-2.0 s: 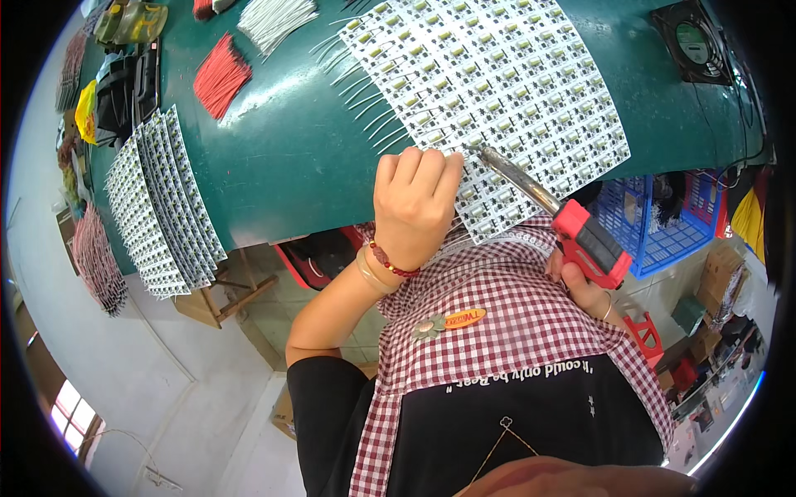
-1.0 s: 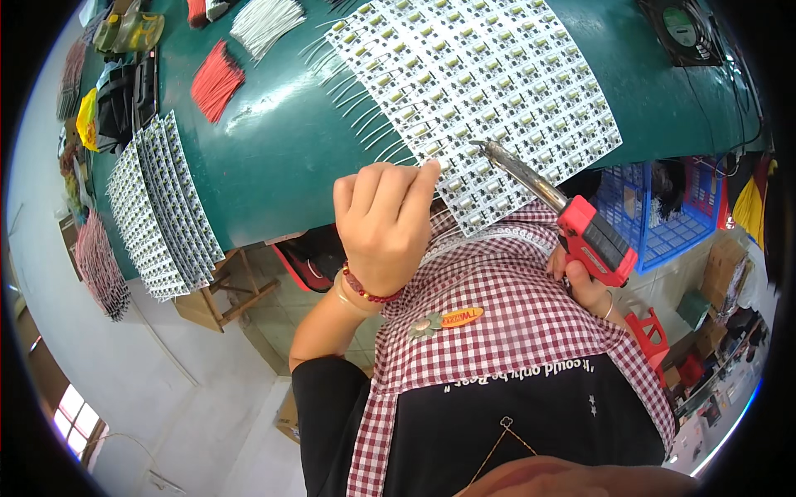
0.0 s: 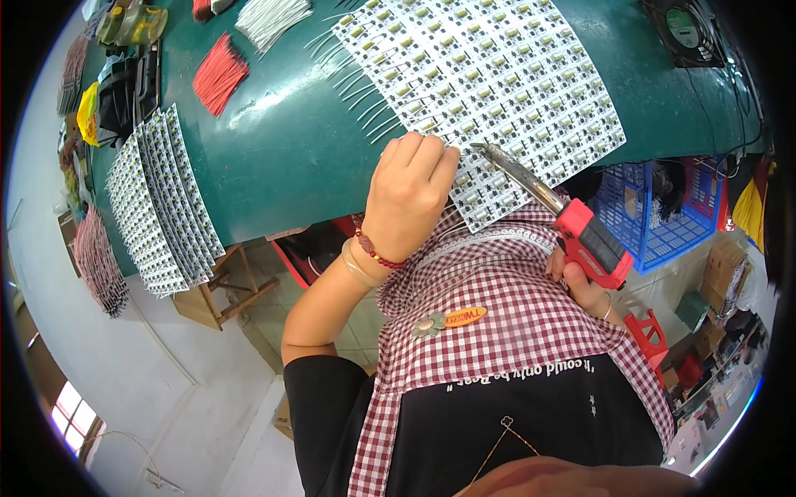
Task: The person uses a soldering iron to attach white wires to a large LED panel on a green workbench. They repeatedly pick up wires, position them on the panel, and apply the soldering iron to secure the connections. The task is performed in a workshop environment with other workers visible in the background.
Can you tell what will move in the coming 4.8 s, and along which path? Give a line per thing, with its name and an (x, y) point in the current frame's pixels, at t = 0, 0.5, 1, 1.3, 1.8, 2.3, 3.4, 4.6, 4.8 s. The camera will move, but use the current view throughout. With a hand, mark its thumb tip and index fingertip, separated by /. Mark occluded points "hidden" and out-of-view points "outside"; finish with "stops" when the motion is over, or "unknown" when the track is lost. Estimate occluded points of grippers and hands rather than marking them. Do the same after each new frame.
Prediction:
red soldering gun: (573, 221) (571, 218) (577, 216) (576, 224) (573, 223) (567, 225) (576, 236) stops
left hand: (442, 174)/(449, 155) (438, 168)/(455, 151) (431, 162)/(441, 153) (437, 176)/(446, 168) (441, 179)/(456, 167) (437, 179)/(454, 165) (445, 186)/(465, 169) stops
right hand: (554, 269)/(549, 265) (551, 264)/(549, 264) (560, 264)/(553, 265) (561, 270)/(555, 268) (559, 269)/(553, 266) (551, 268)/(551, 259) (559, 280)/(558, 273) stops

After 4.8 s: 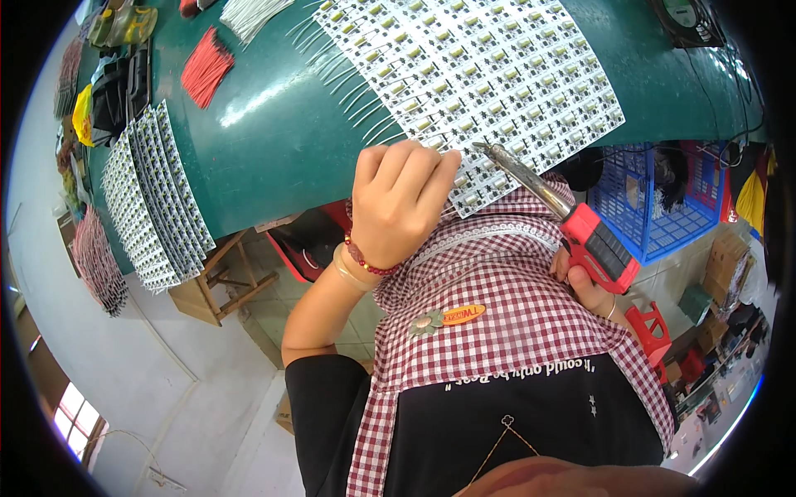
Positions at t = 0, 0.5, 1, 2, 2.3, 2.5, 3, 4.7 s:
left hand: (434, 170)/(454, 154) (442, 177)/(459, 163) (448, 183)/(457, 162) (448, 178)/(462, 164) stops

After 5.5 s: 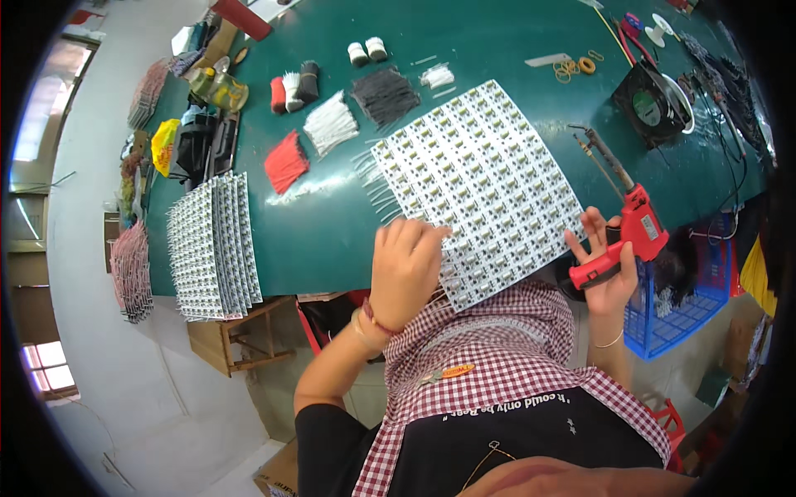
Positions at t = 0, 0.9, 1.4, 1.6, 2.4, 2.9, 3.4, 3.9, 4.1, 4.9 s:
red soldering gun: (634, 211) (622, 221) (618, 222) (619, 222) (621, 222) (648, 223) (639, 223) stops
small bunch of short white wires: (438, 78) (443, 80) (434, 84) (441, 84) (433, 82) (438, 87) (421, 84) (454, 98) (453, 79) (441, 81)
left hand: (435, 238)/(447, 227) (435, 82)/(435, 81) (436, 89)/(432, 95) (437, 88)/(436, 96) (432, 86)/(428, 88) (435, 93)/(428, 93) (421, 90)/(417, 89) (449, 98)/(446, 99) (448, 81)/(443, 83) (441, 86)/(438, 86)
right hand: (632, 246)/(613, 222) (611, 254)/(597, 231) (607, 254)/(595, 232) (608, 254)/(596, 232) (609, 255)/(596, 232) (633, 254)/(622, 228) (622, 256)/(615, 228) stops

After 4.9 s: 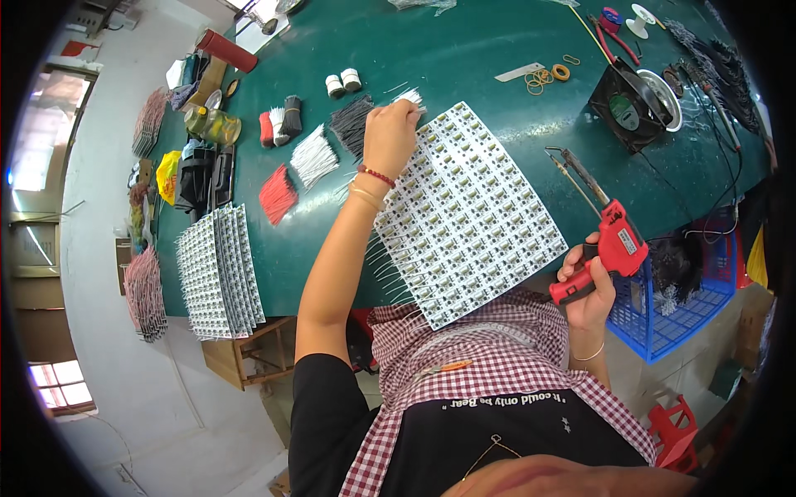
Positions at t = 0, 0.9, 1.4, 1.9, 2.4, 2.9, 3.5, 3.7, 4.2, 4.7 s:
red soldering gun: (614, 226) (616, 223) (611, 229) (604, 226) (606, 231) (602, 229) (514, 226) (507, 238) (502, 251) (484, 260)
small bunch of short white wires: (418, 109) (412, 151) (436, 155) (444, 156) (443, 161) (446, 157) (486, 269) (483, 279) (483, 301) (466, 305)
left hand: (420, 113)/(417, 112) (411, 156)/(408, 155) (434, 157)/(435, 154) (439, 159)/(439, 157) (440, 161)/(442, 158) (438, 157)/(441, 157) (493, 270)/(489, 266) (488, 278)/(486, 276) (486, 298)/(488, 296) (476, 302)/(476, 300)
right hand: (598, 256)/(592, 235) (600, 254)/(593, 232) (595, 260)/(588, 238) (588, 259)/(581, 236) (588, 263)/(584, 241) (583, 262)/(580, 238) (499, 278)/(506, 257) (490, 289)/(498, 259) (488, 303)/(503, 265) (481, 308)/(499, 264)

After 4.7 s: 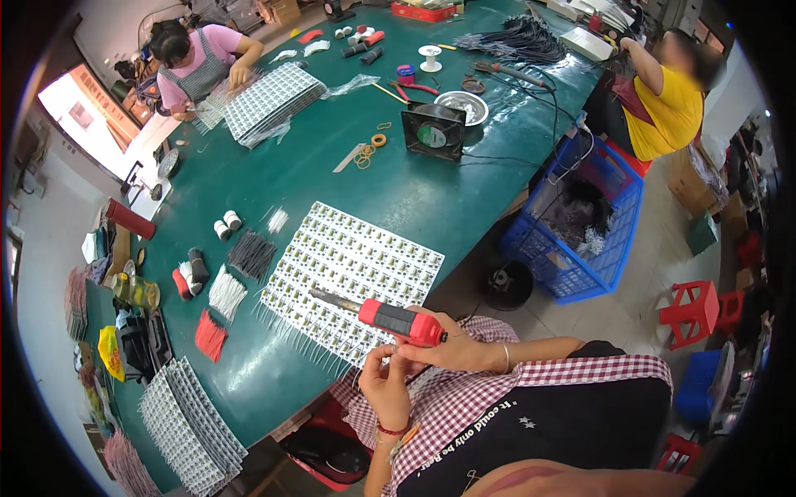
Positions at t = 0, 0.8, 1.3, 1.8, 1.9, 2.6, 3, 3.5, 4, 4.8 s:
red soldering gun: (379, 314) (378, 311) (381, 311) (357, 323) (351, 317) (370, 318) (418, 315) (428, 314) (430, 320) (418, 325)
small bunch of short white wires: (389, 357) (393, 351) (395, 351) hidden hidden hidden (418, 358) (420, 360) (418, 363) (415, 365)
left hand: (396, 350)/(397, 349) (395, 353)/(398, 352) (395, 357)/(396, 352) (380, 359)/(383, 358) (381, 355)/(383, 350) (389, 352)/(389, 353) (410, 369)/(405, 359) (411, 368)/(410, 361) (406, 371)/(404, 363) (405, 372)/(402, 366)
right hand: (399, 350)/(396, 311) (398, 348)/(394, 332) (400, 352)/(396, 337) (389, 355)/(375, 328) (387, 351)/(373, 319) (401, 355)/(390, 320) (423, 358)/(419, 340) (426, 356)/(422, 348) (428, 360)/(425, 350) (424, 370)/(415, 349)

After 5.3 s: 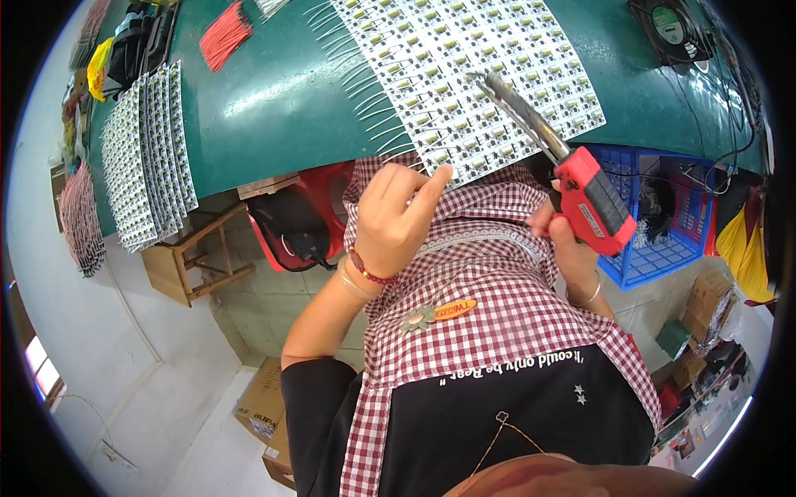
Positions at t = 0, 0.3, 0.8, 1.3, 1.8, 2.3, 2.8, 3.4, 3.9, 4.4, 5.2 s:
red soldering gun: (578, 174) (572, 218) (556, 228) (569, 229) (563, 238) (567, 244) (569, 244) (574, 243) (563, 242) stops
right hand: (546, 222)/(547, 179) (553, 258)/(551, 249) (537, 267)/(541, 253) (543, 269)/(546, 257) (539, 278)/(544, 266) stops

